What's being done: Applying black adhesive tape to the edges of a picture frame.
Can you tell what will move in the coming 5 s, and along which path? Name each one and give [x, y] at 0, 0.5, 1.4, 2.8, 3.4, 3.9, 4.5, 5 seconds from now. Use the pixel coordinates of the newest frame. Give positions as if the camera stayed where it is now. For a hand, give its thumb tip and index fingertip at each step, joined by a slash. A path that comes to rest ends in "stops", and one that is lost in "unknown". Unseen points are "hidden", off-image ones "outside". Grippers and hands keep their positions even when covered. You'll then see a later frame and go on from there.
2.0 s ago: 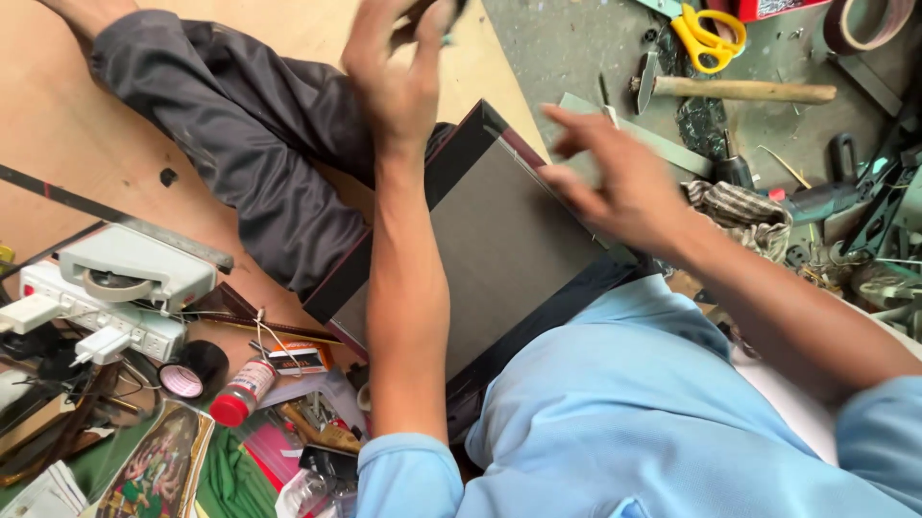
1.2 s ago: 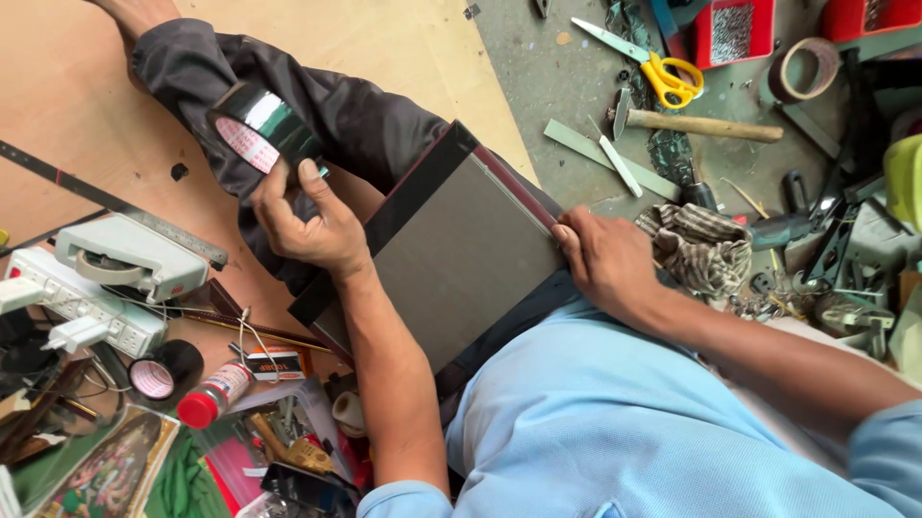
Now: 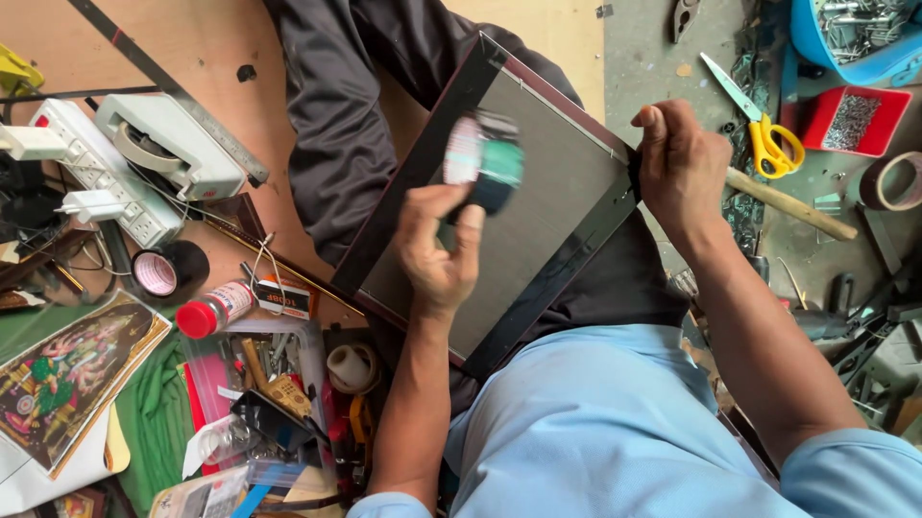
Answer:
black tape roll: [484, 163] [552, 226] [568, 214] [707, 226] [682, 211] [661, 210] [653, 208] [669, 208]
left hand: [473, 209]/[463, 192] [551, 263]/[546, 229] [522, 202]/[515, 204] [466, 33]/[451, 52] [474, 43]/[460, 50] [491, 39]/[461, 33] [489, 53]/[477, 38] [548, 94]/[495, 21]
right hand: [645, 108]/[646, 121] [588, 255]/[584, 230] [563, 248]/[591, 229] [660, 234]/[704, 197] [646, 223]/[682, 185] [637, 210]/[643, 158] [637, 212]/[647, 163] [653, 213]/[669, 170]

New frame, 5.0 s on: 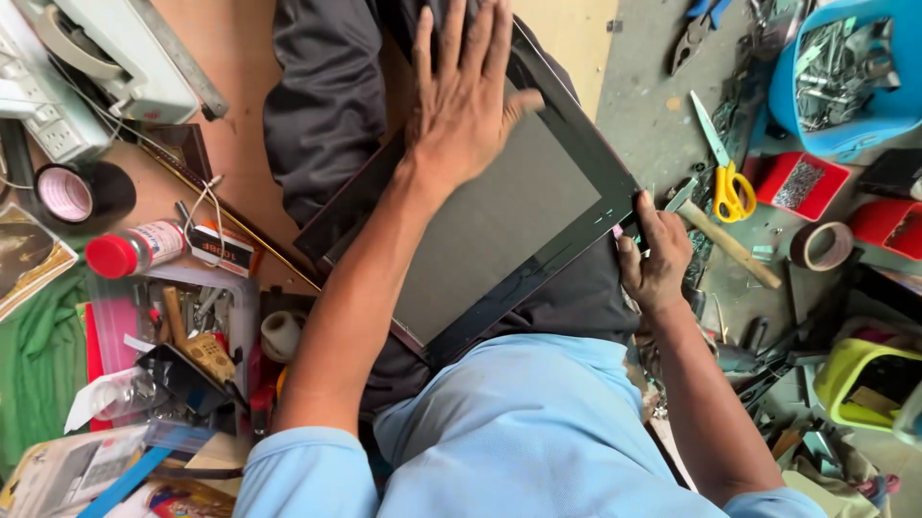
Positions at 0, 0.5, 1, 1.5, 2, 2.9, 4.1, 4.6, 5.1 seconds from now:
picture frame with grey backing: [473, 201] [473, 201] [473, 201] [473, 201] [482, 195] [574, 209] stops
black tape roll: [634, 230] [633, 239] [626, 222] [642, 207] [636, 210] [627, 215] [633, 199] [670, 210] [682, 246]
left hand: [541, 96]/[499, 3] [617, 292]/[632, 194] [533, 113]/[490, 26] [579, 159]/[564, 77] [641, 202]/[642, 173] [644, 189]/[664, 152] [636, 214]/[676, 153] [633, 273]/[638, 238] [652, 196]/[657, 178]
right hand: [618, 233]/[640, 193] [613, 230]/[637, 188] [604, 222]/[631, 180] [639, 206]/[649, 156] [616, 202]/[607, 186] [634, 196]/[621, 195] [634, 189]/[630, 199] [703, 188]/[682, 188] [763, 197]/[735, 193]

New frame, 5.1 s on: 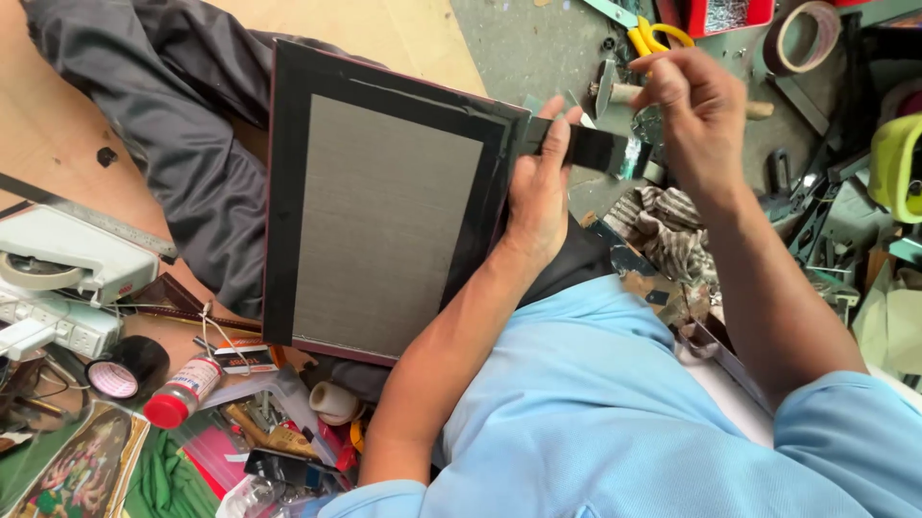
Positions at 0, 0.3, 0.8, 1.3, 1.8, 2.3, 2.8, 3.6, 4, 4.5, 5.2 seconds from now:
picture frame with grey backing: [389, 209] [389, 209] [389, 209] [389, 209] [389, 209] [389, 209] [389, 209] [389, 209] [389, 209] [389, 209] [291, 279]
black tape roll: [611, 154] [608, 150] [608, 148] [617, 147] [619, 148] [623, 148] [624, 148] [623, 155] [629, 153] [556, 267] [492, 334]
small white craft knife: hidden hidden [609, 84] [532, 107] [496, 121] [492, 128] [482, 139] [444, 172] [526, 96] [424, 127] [424, 127]
left hand: [549, 123]/[559, 99] [547, 121]/[557, 91] [552, 126]/[572, 95] [556, 122]/[584, 95] [558, 122]/[589, 89] [561, 120]/[596, 87] [564, 120]/[596, 86] [568, 121]/[595, 130] [574, 125]/[603, 92] [513, 232]/[549, 198] [440, 311]/[483, 269]
right hand: [650, 68]/[628, 77] [605, 136]/[611, 120] [621, 114]/[627, 105] [638, 51]/[600, 47] [606, 70]/[573, 51] [609, 78]/[568, 51] [607, 86]/[565, 55] [577, 109]/[540, 87] [642, 38]/[613, 17] [480, 80]/[463, 43] [282, 248]/[311, 180]

